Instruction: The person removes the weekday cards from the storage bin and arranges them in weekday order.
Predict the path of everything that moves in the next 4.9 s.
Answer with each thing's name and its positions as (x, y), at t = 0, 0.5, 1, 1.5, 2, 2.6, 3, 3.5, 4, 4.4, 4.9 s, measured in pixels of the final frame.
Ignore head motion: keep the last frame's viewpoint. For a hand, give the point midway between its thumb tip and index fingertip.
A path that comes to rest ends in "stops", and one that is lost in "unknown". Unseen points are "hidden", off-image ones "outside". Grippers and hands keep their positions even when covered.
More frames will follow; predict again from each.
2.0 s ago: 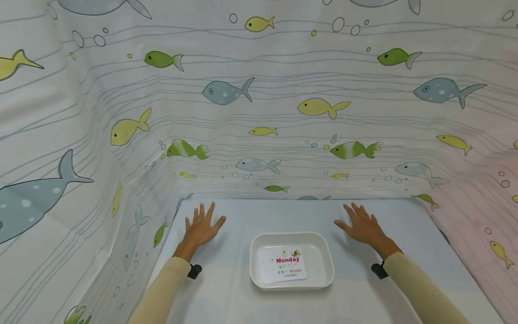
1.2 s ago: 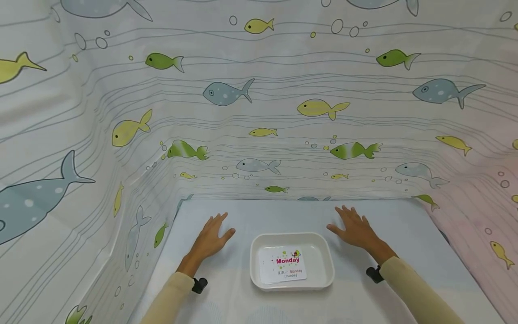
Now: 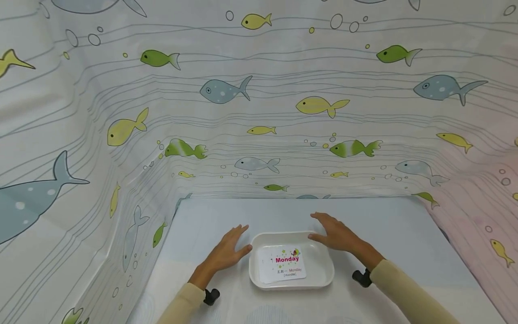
left hand: (245, 238) (252, 245) (254, 252) (251, 255) stops
right hand: (306, 227) (295, 237) (287, 245) (284, 244) (282, 244) (279, 248) (279, 253) (280, 259) stops

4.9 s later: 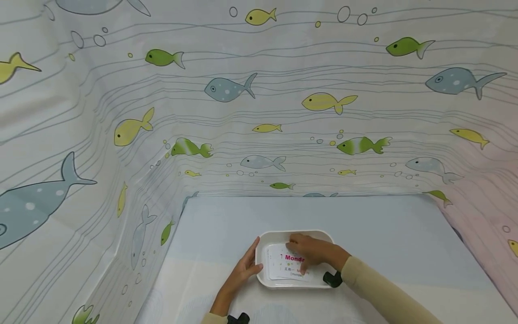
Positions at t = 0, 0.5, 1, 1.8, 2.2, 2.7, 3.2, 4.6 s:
Monday flashcard: (291, 262) (292, 263) (292, 264) (290, 262) (300, 262) (305, 255) (318, 238) (351, 219)
right hand: (288, 262) (289, 261) (289, 259) (283, 254) (287, 248) (295, 242) (315, 233) (351, 211)

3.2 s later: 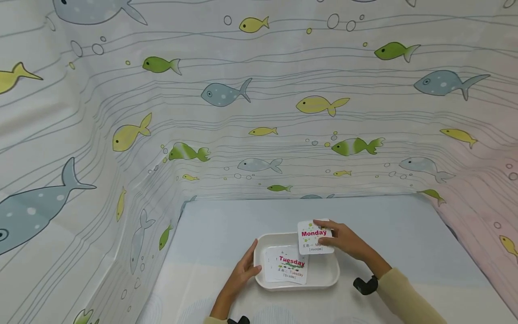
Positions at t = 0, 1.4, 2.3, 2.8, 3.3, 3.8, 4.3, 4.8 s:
Monday flashcard: (315, 238) (347, 218) (344, 218) stops
right hand: (312, 233) (347, 211) (344, 213) (342, 213) (341, 215) stops

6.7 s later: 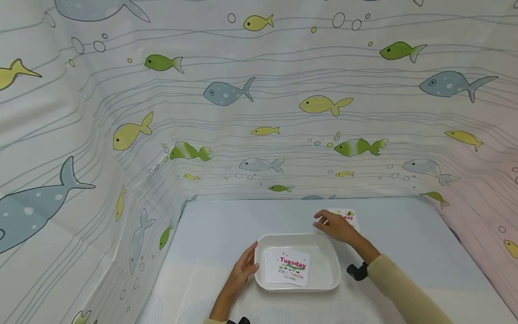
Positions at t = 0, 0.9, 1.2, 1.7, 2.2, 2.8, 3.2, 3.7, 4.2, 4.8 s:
right hand: (311, 223) (292, 241) (290, 245) (288, 246) (288, 251) (288, 263) (287, 263) (288, 265) (290, 265) (289, 260)

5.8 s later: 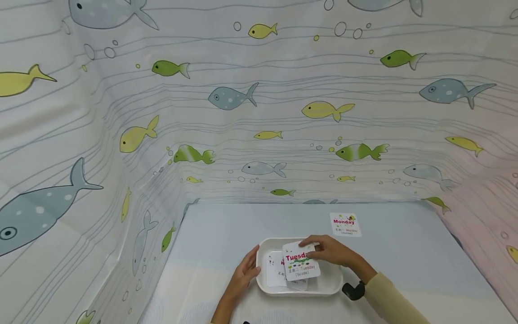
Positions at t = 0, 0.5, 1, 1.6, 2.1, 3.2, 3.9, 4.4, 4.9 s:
Tuesday flashcard: (301, 261) (314, 242) (334, 235) (363, 227) (374, 222) stops
right hand: (298, 253) (316, 238) (337, 229) (367, 221) (379, 217) (377, 223) (377, 226) stops

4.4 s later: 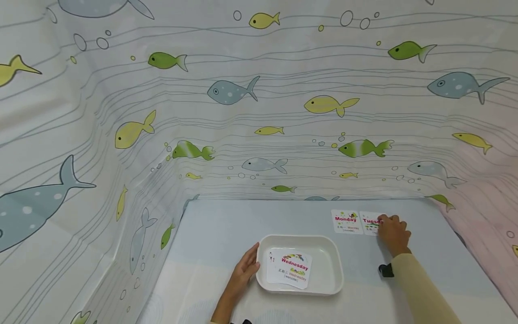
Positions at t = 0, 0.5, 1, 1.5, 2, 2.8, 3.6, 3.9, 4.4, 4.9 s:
right hand: (379, 225) (382, 225) (388, 226) (363, 227) (345, 230) (323, 233) (306, 239) (301, 244) (296, 247) (295, 246)

